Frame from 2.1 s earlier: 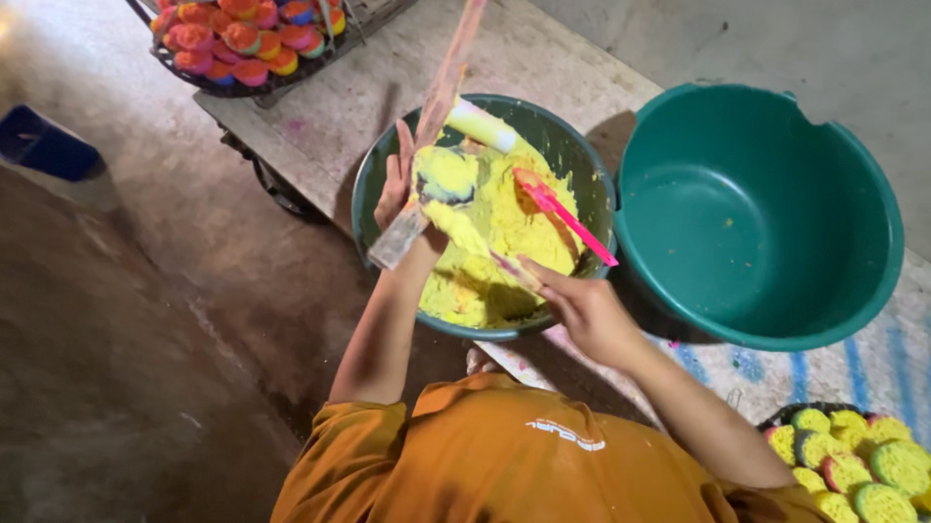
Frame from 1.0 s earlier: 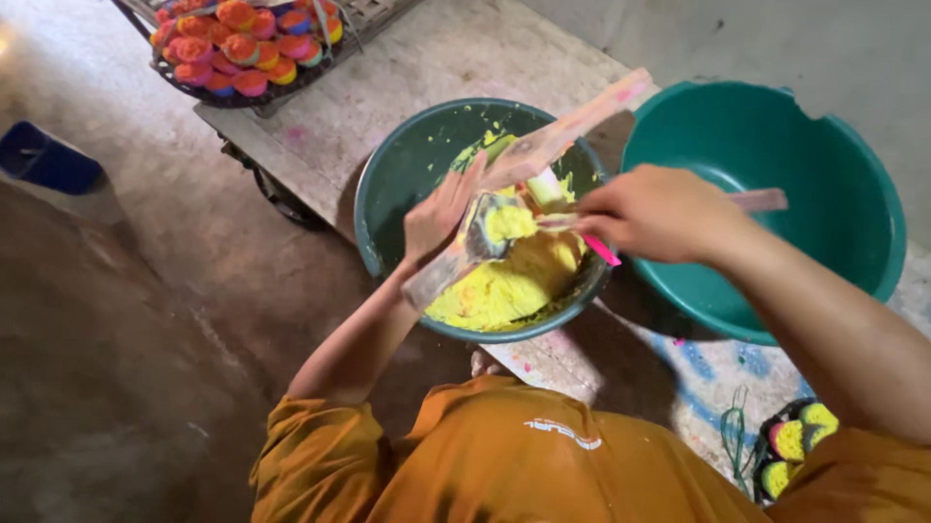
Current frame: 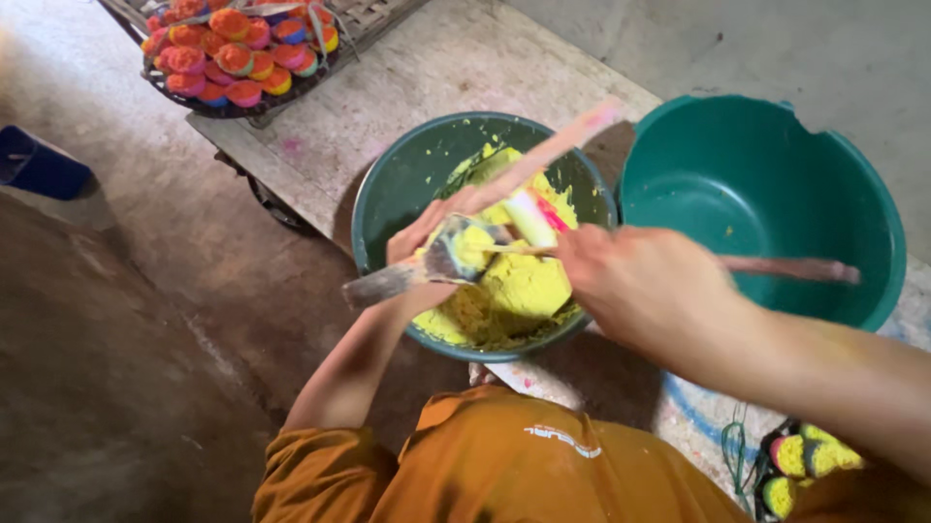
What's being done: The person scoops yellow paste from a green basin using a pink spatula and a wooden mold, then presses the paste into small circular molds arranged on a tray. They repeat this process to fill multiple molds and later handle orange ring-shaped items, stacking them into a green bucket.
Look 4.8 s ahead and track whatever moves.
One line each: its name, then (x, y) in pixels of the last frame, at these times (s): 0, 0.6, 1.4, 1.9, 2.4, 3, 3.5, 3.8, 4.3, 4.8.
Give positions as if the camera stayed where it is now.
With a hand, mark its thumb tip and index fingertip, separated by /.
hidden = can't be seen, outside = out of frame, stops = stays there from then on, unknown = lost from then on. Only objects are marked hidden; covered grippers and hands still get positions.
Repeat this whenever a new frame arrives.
wooden press half with brass barrel: (458, 250) (440, 218) (403, 225) (402, 204) (370, 184) (683, 385) outside outside outside outside
wooden press half with white plunger: (528, 216) (528, 216) (528, 216) (454, 116) (392, 87) outside outside outside outside outside
wooden spatula: (640, 259) (521, 238) (612, 158) (553, 178) (508, 206) (467, 249) stops
left hand: (484, 250)/(476, 198) (461, 200)/(435, 149) (428, 267)/(431, 226) (443, 235)/(445, 198) (417, 200)/(397, 169) (698, 440)/(715, 401) outside outside outside outside
right hand: (599, 278)/(595, 268) (527, 258)/(509, 210) (620, 179)/(598, 136) (572, 195)/(558, 157) (528, 237)/(512, 199) outside outside outside outside outside

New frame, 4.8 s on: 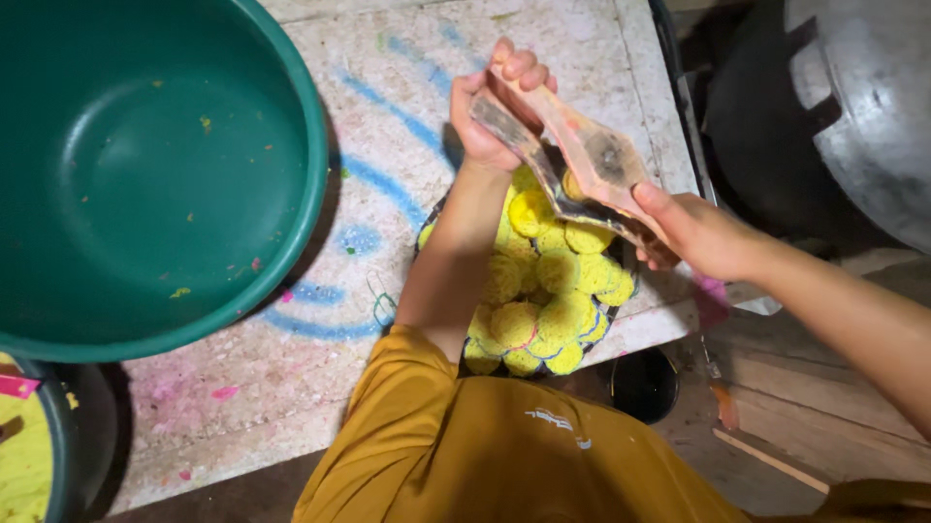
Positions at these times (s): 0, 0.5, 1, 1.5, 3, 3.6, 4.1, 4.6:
wooden press half with brass barrel: (564, 200) (564, 197) (570, 189) (580, 178) (602, 174) (605, 172) (629, 175) (660, 172)
wooden press half with white plunger: (601, 157) (601, 159) (604, 151) (616, 145) (626, 141) (629, 143) (654, 148) (691, 152)
left hand: (477, 77)/(496, 68) (479, 70)/(503, 61) (480, 57)/(507, 53) (498, 42)/(562, 54) (509, 32)/(540, 65) (515, 28)/(548, 57) (544, 27)/(571, 61) (574, 120)/(585, 148)
right hand: (645, 188)/(638, 250) (643, 187)/(640, 250) (646, 181)/(643, 242) (661, 182)/(653, 242) (668, 163)/(665, 208) (670, 168)/(667, 220) (688, 171)/(681, 209) (736, 185)/(702, 235)

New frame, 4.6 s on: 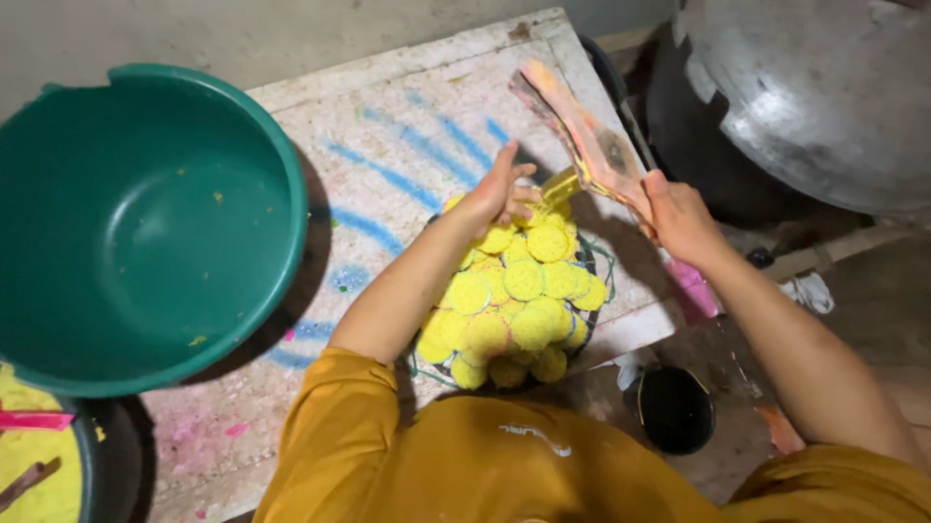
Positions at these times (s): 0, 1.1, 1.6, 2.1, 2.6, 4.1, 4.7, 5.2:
wooden press half with brass barrel: (582, 171) (609, 215) (606, 214) (606, 214) hidden hidden hidden hidden
wooden press half with white plunger: (607, 151) (589, 218) (588, 220) (588, 220) hidden hidden hidden hidden
left hand: (511, 144)/(534, 169) (371, 331)/(351, 299) (421, 393)/(397, 374) (398, 395)/(386, 388) outside outside outside outside
right hand: (654, 173)/(644, 225) (620, 245)/(643, 227) (638, 355)/(646, 337) (603, 343)/(607, 325) (280, 478)/(293, 480) outside outside outside

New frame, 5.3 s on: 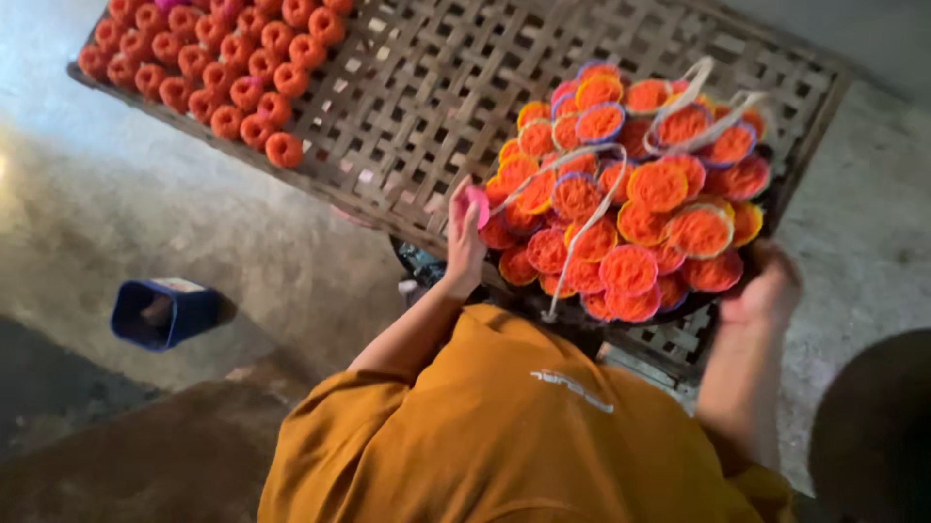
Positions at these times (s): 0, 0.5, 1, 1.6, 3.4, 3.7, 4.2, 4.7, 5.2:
empty teal basin with chipped rim: hidden hidden hidden hidden outside outside (866, 194) (820, 219) (820, 219)
round black woven tray with strings: (628, 225) (665, 203) (832, 163) outside (718, 388) stops
pile of colorful molds with orange filling: (623, 196) (563, 143) (513, 100) (521, 108) stops
empty pink mold cup: (476, 206) (439, 153) (431, 128) (476, 164) (773, 270) (763, 276) (677, 266) (533, 153) (523, 130)
pink mold with orange cake: hidden hidden hidden hidden (652, 213) (652, 213) (652, 213) (641, 190) (550, 151)
left hand: (469, 210)/(467, 186) (439, 156)/(440, 141) (435, 148)/(429, 128) (466, 183)/(446, 147) (664, 287)/(681, 249) (661, 291)/(679, 249) (624, 288)/(633, 220) (535, 197)/(531, 136) (528, 144)/(560, 139)
right hand: (757, 253)/(756, 249) (771, 211)/(791, 199) (918, 169)/outside outside outside outside (837, 344)/(881, 320) (624, 187)/(659, 163) (538, 177)/(567, 124)

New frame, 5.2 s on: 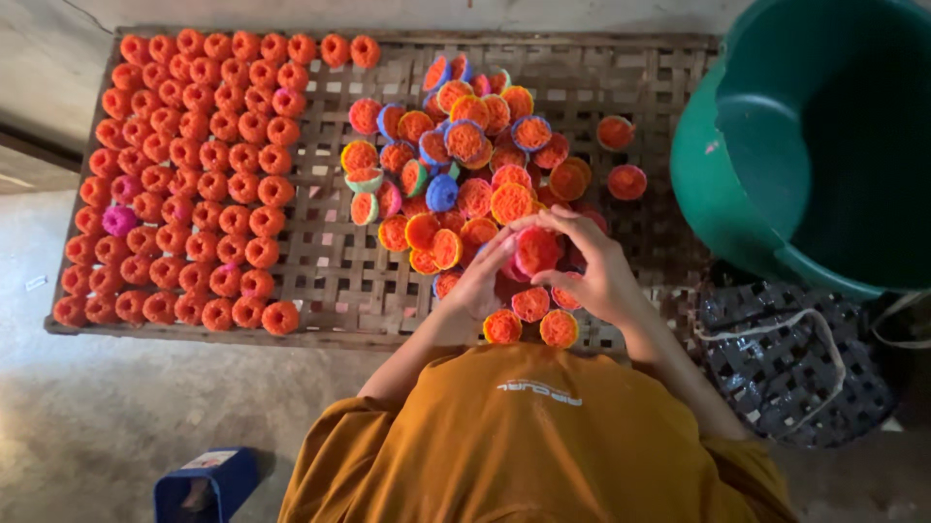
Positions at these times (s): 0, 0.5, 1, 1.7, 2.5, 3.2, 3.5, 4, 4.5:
empty pink mold cup: (515, 259) (443, 271) (284, 257) (249, 248) (301, 188) (286, 197) (272, 194) (288, 213) (281, 218)
pink mold with orange cake: (538, 251) (462, 271) (301, 252) hidden hidden hidden hidden hidden hidden
pale green mold cup: (364, 208) (364, 208) (364, 208) (294, 227) (341, 194) (329, 204) (313, 196) (323, 211) (323, 222)
pale green mold cup: (364, 179) (364, 179) (364, 179) (364, 179) (364, 179) (341, 194) (332, 201) (317, 211) (315, 222)
yellow mold cup: (359, 157) (359, 157) (359, 157) (359, 157) (355, 149) (327, 203) (304, 191) (314, 207) (311, 220)
left hand: (511, 245)/(535, 224) (453, 271)/(458, 249) (308, 263)/(301, 239) (240, 224)/(269, 205) (316, 200)/(307, 169) (293, 187)/(306, 183) (297, 197)/(270, 176) (307, 205)/(302, 197) (285, 216)/(307, 199)
right hand: (535, 275)/(543, 223) (475, 275)/(473, 255) (324, 255)/(324, 242) (263, 232)/(252, 208) (333, 160)/(329, 120) (320, 195)/(328, 180) (355, 225)/(346, 176) (323, 224)/(311, 168) (284, 232)/(277, 207)

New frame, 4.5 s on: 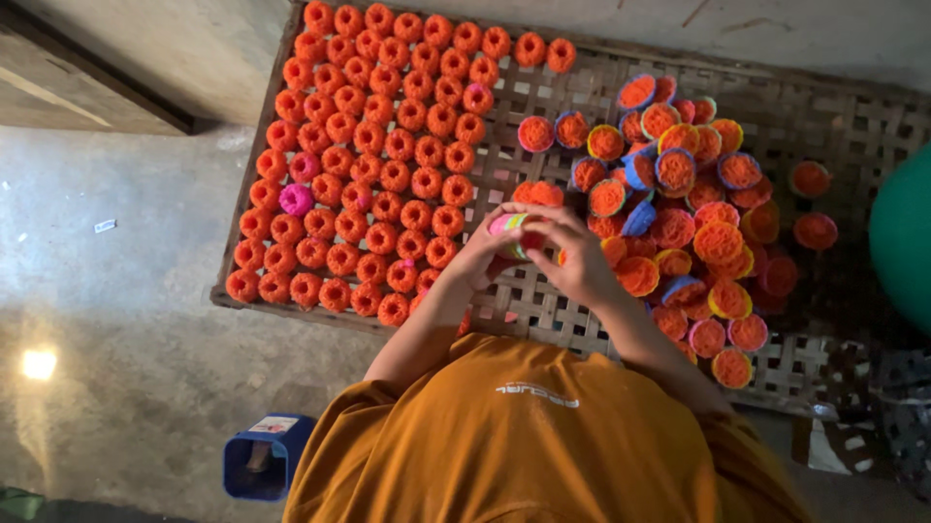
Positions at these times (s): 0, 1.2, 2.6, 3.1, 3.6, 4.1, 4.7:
empty pink mold cup: (502, 228) (511, 223) (487, 174) (484, 183) (497, 195) (496, 182) (507, 189)
pale green mold cup: (511, 230) (519, 223) (500, 178) (491, 181) (506, 192) (511, 179) (515, 184)
pale green mold cup: (518, 232) hidden (514, 178) (499, 178) (517, 192) (522, 180) (524, 184)
yellow mold cup: (515, 230) (523, 223) (508, 177) (496, 180) (512, 192) (517, 180) (519, 185)
pink mold with orange cake: (535, 134) (535, 134) (534, 137) (520, 180) (532, 191) (536, 176) (534, 177)
blue mold cup: (572, 129) (572, 129) (572, 129) (572, 129) (572, 129) (563, 130) (553, 193)
left hand: (519, 230)/(523, 210) (535, 233)/(516, 192) (523, 193)/(478, 137) (501, 183)/(491, 166) (527, 201)/(504, 175) (538, 198)/(491, 161) (534, 194)/(511, 170)
right hand: (528, 250)/(530, 225) (540, 234)/(562, 195) (537, 162)/(545, 125) (510, 212)/(511, 155) (539, 206)/(547, 189) (553, 149)/(558, 108) (547, 221)/(554, 172)

